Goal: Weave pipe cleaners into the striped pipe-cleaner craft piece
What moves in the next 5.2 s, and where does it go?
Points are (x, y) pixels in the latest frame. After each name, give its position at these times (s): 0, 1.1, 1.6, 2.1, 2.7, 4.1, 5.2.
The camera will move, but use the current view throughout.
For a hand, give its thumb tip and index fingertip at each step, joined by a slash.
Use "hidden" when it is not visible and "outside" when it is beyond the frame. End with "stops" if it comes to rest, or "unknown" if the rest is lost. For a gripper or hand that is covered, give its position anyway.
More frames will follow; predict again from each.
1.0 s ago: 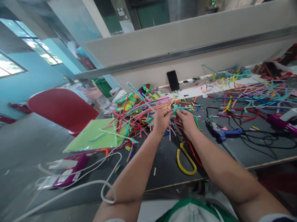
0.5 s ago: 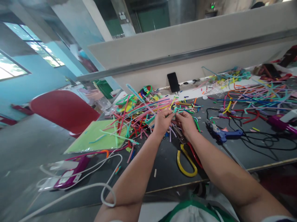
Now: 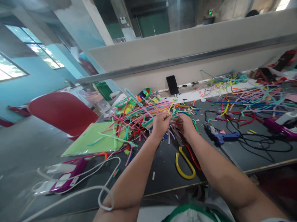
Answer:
striped pipe-cleaner umbrella craft: (161, 119) (138, 126) (142, 127) (141, 127) (135, 127) (132, 128) (143, 130)
left hand: (172, 116)/(171, 121) (156, 127)/(158, 126) (155, 128)/(158, 126) (156, 128)/(159, 127) (153, 124)/(155, 123) (145, 119)/(146, 121) (143, 131)/(145, 132)
right hand: (177, 117)/(177, 115) (174, 125)/(174, 126) (173, 127)/(173, 128) (169, 129)/(168, 131) (168, 124)/(166, 123) (193, 158)/(188, 142) (178, 149)/(177, 137)

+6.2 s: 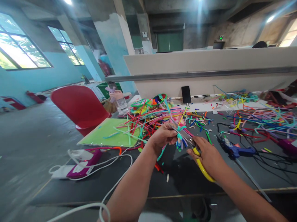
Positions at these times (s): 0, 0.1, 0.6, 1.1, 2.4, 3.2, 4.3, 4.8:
striped pipe-cleaner umbrella craft: (175, 130) (176, 130) (168, 129) (174, 130) (189, 138) (199, 167) (187, 146) (187, 146)
large scissors with yellow and red handles: (197, 152) (196, 152) (198, 151) (203, 155) stops
left hand: (177, 134)/(176, 133) (178, 132)/(176, 134) (178, 126)/(176, 130) (185, 128)/(185, 132) unknown
right hand: (189, 149)/(190, 141) (189, 149)/(190, 144) (200, 150)/(197, 136) (184, 129)/(185, 129) (201, 122)/(203, 127) (188, 139)/(190, 140) (184, 136)/(182, 139) (184, 136)/(181, 138)

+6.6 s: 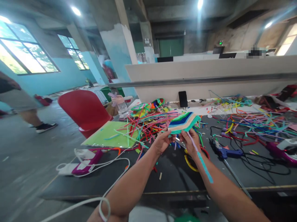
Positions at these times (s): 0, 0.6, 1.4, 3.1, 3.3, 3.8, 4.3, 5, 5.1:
striped pipe-cleaner umbrella craft: (184, 123) (178, 122) (180, 124) (182, 141) (182, 144) (185, 153) (186, 155) stops
left hand: (171, 131)/(173, 130) (170, 131)/(171, 130) (171, 133)/(173, 131) (166, 131)/(167, 134) (169, 133)/(169, 138) (173, 136)/(174, 136) (173, 136)/(173, 137) stops
right hand: (183, 132)/(182, 132) (180, 134)/(179, 132) (179, 134)/(180, 132) (184, 127)/(176, 130) (185, 128)/(179, 132) (179, 144)/(176, 142) (177, 143)/(176, 144) (175, 146)/(174, 147) (174, 145)/(173, 146)

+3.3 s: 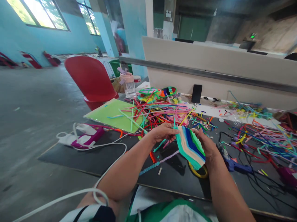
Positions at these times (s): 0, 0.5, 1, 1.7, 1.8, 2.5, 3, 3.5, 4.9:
striped pipe-cleaner umbrella craft: (191, 147) (192, 157) (192, 159) (192, 163) (193, 163) (193, 164) (193, 165) (193, 165) (195, 160)
left hand: (180, 132)/(177, 135) (184, 135)/(182, 134) (183, 136)/(181, 136) (184, 138)/(181, 137) (183, 136)/(180, 136) (185, 139)/(182, 138) (185, 138)/(182, 137) (185, 138)/(181, 137) (185, 135)/(186, 135)
right hand: (198, 129)/(189, 131) (187, 145)/(183, 141) (185, 143)/(182, 143) (183, 147)/(180, 146) (182, 145)/(180, 145) (181, 146)/(182, 147) (182, 147)/(180, 146) (181, 145)/(179, 145) (190, 137)/(186, 137)

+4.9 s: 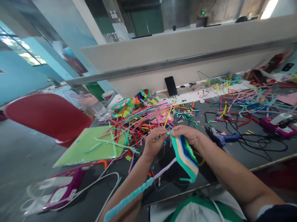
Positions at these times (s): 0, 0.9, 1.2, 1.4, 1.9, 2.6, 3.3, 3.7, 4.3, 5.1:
striped pipe-cleaner umbrella craft: (185, 155) (194, 161) (196, 164) (195, 164) (193, 161) (191, 161) (189, 162) (188, 164) (187, 163) (187, 156)
left hand: (167, 135)/(169, 135) (171, 143)/(172, 143) (171, 149)/(173, 146) (170, 150)/(173, 148) (166, 144)/(170, 138) (169, 144)/(174, 141) (169, 146)/(172, 142) (170, 140)/(170, 141) (173, 137)/(170, 136) (170, 139)/(167, 137)
right hand: (172, 135)/(169, 136) (175, 143)/(175, 144) (175, 148)/(173, 149) (175, 150)/(173, 148) (174, 143)/(175, 143) (172, 143)/(172, 143) (172, 144)/(171, 143) (171, 146)/(170, 146) (172, 145)/(174, 146) (172, 138)/(172, 141)

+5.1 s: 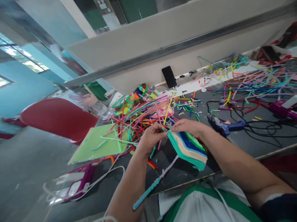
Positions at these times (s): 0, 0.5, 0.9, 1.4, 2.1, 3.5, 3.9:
striped pipe-cleaner umbrella craft: (188, 148) (190, 151) (190, 154) (191, 155) (191, 153) (168, 117) (168, 117)
left hand: (169, 133)/(166, 130) (169, 132)/(167, 132) (171, 133)/(167, 133) (171, 132)/(167, 135) (172, 137)/(171, 137) (151, 121)/(153, 121) (154, 124)/(154, 129)
right hand: (171, 131)/(171, 134) (171, 136)/(173, 137) (170, 140)/(170, 140) (171, 140)/(171, 139) (170, 137)/(173, 129) (180, 109)/(180, 111) (180, 110)/(179, 111)

